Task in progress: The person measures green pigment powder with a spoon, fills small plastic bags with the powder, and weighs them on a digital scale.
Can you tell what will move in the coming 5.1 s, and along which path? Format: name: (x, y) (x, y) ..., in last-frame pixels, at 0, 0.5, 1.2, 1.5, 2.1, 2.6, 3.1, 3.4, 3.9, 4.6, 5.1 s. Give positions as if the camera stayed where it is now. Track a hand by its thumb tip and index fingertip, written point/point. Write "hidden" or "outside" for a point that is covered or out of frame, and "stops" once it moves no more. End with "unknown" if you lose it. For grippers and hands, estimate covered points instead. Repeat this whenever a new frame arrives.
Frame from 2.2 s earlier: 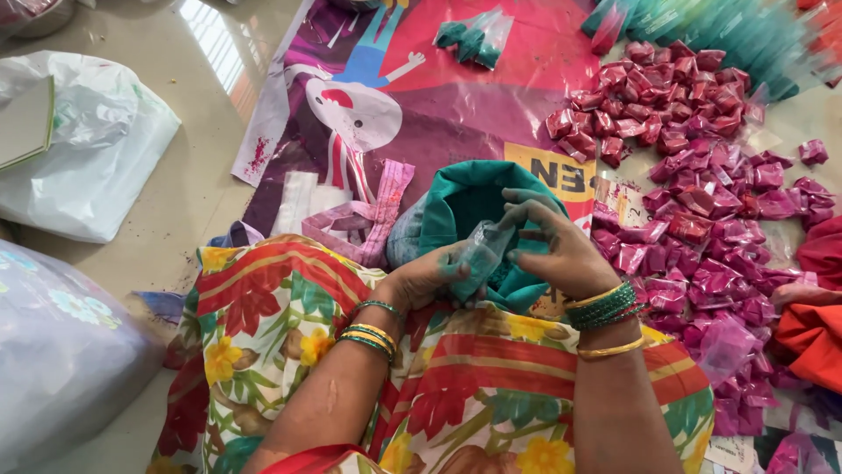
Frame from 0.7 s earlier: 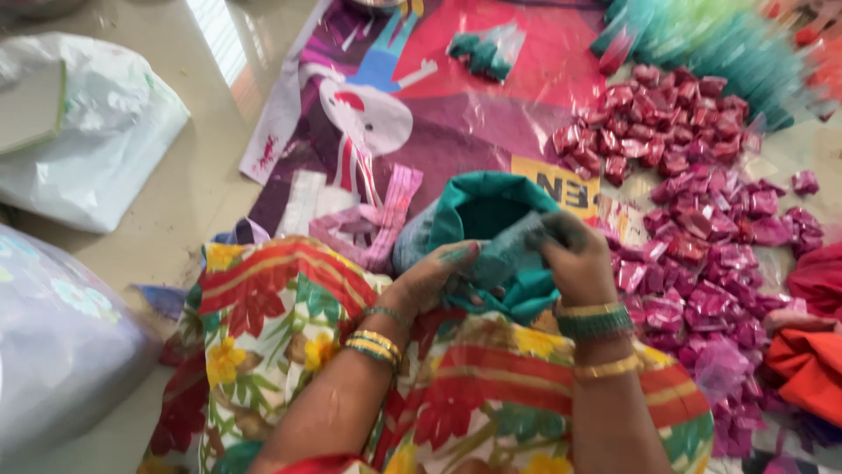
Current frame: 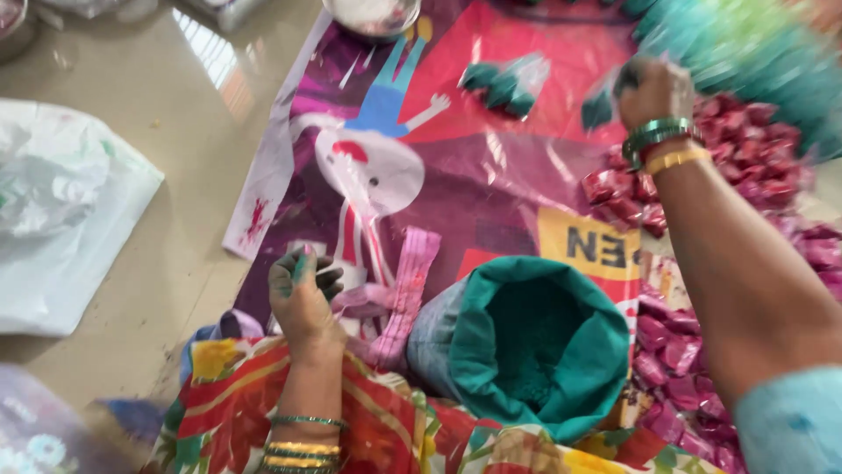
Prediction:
small clear plastic bag of green powder: (601, 104) (554, 100) stops
small clear plastic bag: hidden hidden hidden hidden (345, 253) (379, 270) (538, 363) (528, 364) (513, 353) (529, 322) (505, 332)
left hand: (311, 251)/(308, 254) (236, 273)/(221, 270) (287, 243)/(286, 241) (312, 249)/(299, 238) (313, 241)/(294, 235) (338, 239)/(333, 233) (543, 402)/(528, 379) (513, 374)/(506, 354) (505, 363)/(502, 340) (513, 359)/(497, 341) (470, 342)/(461, 340)
right hand: (637, 82)/(624, 78) (376, 240)/(370, 230) (372, 247)/(364, 240) (387, 247)/(376, 236) (367, 250)/(362, 236) (402, 263)/(404, 255) (532, 371)/(547, 378) (524, 393)/(537, 376) (524, 384)/(503, 367) (531, 358)/(515, 352) (545, 376)/(539, 363)

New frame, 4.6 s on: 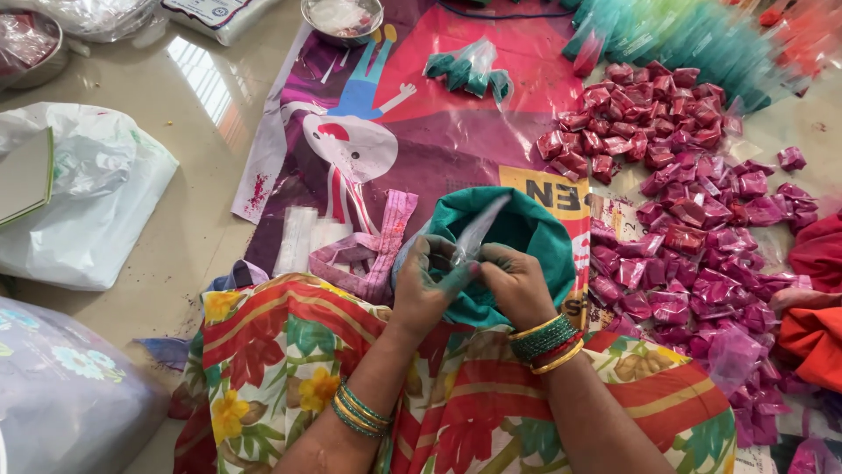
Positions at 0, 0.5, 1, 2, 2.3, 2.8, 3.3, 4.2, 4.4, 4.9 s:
small clear plastic bag: (476, 234) (457, 243) (458, 261) (451, 261) (438, 281) (409, 261) (425, 275) (415, 277) stops
left hand: (464, 262)/(452, 252) (432, 258)/(423, 254) (456, 263)/(446, 256) (440, 248)/(399, 212) (441, 245)/(404, 229) (378, 238)/(371, 222) (388, 236)/(390, 206) (383, 239)/(403, 246) stops
right hand: (482, 266)/(469, 265) (489, 270)/(486, 264) (462, 308)/(455, 271) (459, 292)/(431, 261) (454, 302)/(421, 279) (440, 316)/(431, 261) (448, 321)/(428, 305) (500, 280)/(505, 262) (507, 262)/(515, 252) (522, 239)/(531, 242)

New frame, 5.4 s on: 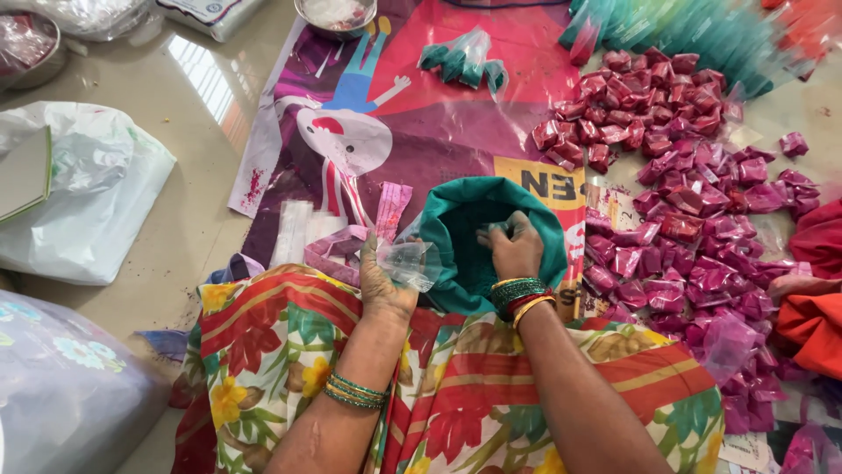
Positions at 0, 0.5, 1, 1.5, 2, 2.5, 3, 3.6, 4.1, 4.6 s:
small clear plastic bag: (408, 262) (400, 256) stops
metal spoon: (497, 230) (505, 232) (474, 244) (452, 256) (505, 234) (487, 235) (494, 228) (445, 252) (495, 218) (488, 238)
left hand: (367, 233)/(396, 234) (358, 235)/(387, 229) (355, 238)/(378, 228) (362, 238)/(386, 228) (353, 246)/(371, 229) (356, 242)/(377, 227) (358, 239)/(375, 226) (358, 238)/(383, 222) (367, 239)/(385, 232) (363, 236)/(385, 229)
right hand: (492, 223)/(499, 232) (538, 227)/(547, 233) (511, 235)/(519, 240) (459, 274)/(464, 279) (499, 224)/(506, 237) (496, 229)/(499, 231) (527, 230)/(539, 237) (469, 251)/(468, 255) (522, 229)/(526, 243) (485, 231)/(493, 237)

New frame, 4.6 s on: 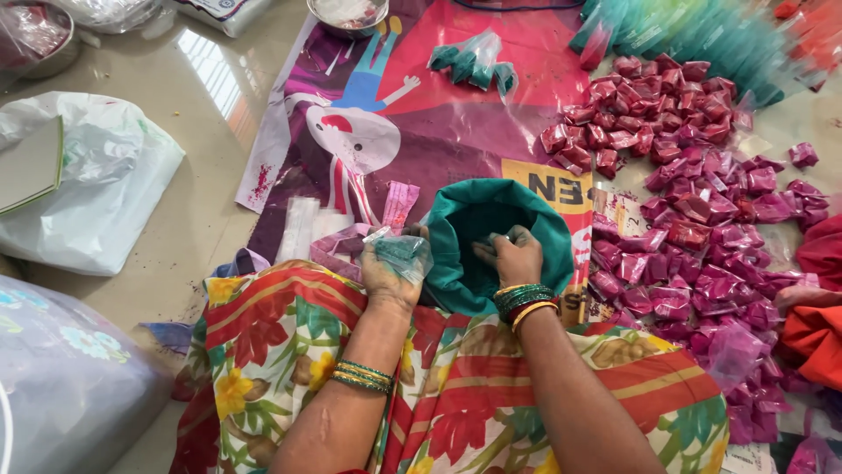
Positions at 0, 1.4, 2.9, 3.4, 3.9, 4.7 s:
small clear plastic bag: (401, 254) (402, 251) (421, 225) (423, 229) (418, 228) (430, 235)
metal spoon: (496, 240) (437, 257) (493, 256) (506, 247) (496, 230) (501, 226)
left hand: (370, 234)/(393, 228) (370, 233)/(397, 225) (397, 225)/(386, 192) (387, 215)/(389, 201) (390, 212)/(394, 204) (404, 224)/(410, 213)
right hand: (493, 232)/(501, 238) (443, 272)/(444, 273) (519, 246)/(518, 245) (517, 243)/(522, 248) (531, 237)/(536, 239) (556, 228)/(553, 228)

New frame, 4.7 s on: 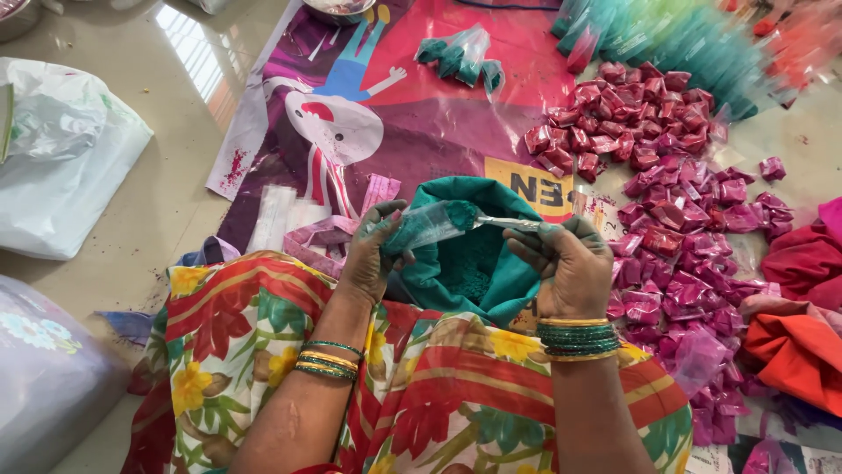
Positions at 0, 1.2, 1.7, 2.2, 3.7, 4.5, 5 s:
metal spoon: (497, 221) (486, 242) (490, 233) (509, 220) (485, 241) (513, 215) (492, 219)
left hand: (396, 214)/(402, 204) (375, 201)/(392, 215) (376, 205)/(392, 214) (379, 208)/(393, 223) (362, 199)/(404, 214) (367, 205)/(405, 220) (367, 206)/(401, 221)
right hand: (554, 227)/(551, 226) (499, 239)/(499, 236) (512, 235)/(513, 231) (559, 233)/(559, 237) (496, 235)/(497, 239) (571, 228)/(573, 232) (500, 247)/(504, 256)

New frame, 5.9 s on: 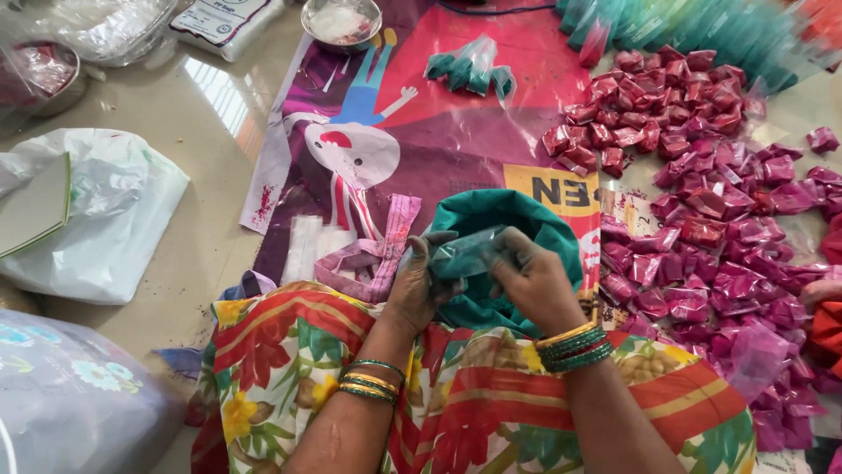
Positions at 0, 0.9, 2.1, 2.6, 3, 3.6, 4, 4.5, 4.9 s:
small clear plastic bag: (467, 255) (493, 248) (504, 268) (499, 265) (478, 251) (446, 230) (430, 222) (432, 234) (435, 285)
left hand: (414, 235)/(454, 237) (451, 248)/(449, 250) (494, 307)/(499, 271) (501, 322)/(505, 284) (486, 287)/(481, 255) (394, 227)/(454, 222) (392, 225)/(439, 223) (392, 234)/(443, 234) (401, 286)/(444, 294)
right hand: (482, 265)/(487, 250) (519, 256)/(523, 245) (527, 282)/(522, 267) (510, 283)/(509, 276) (523, 252)/(523, 219) (512, 274)/(525, 258) (531, 252)/(546, 244) (523, 245)/(531, 256) (519, 247)/(524, 254)

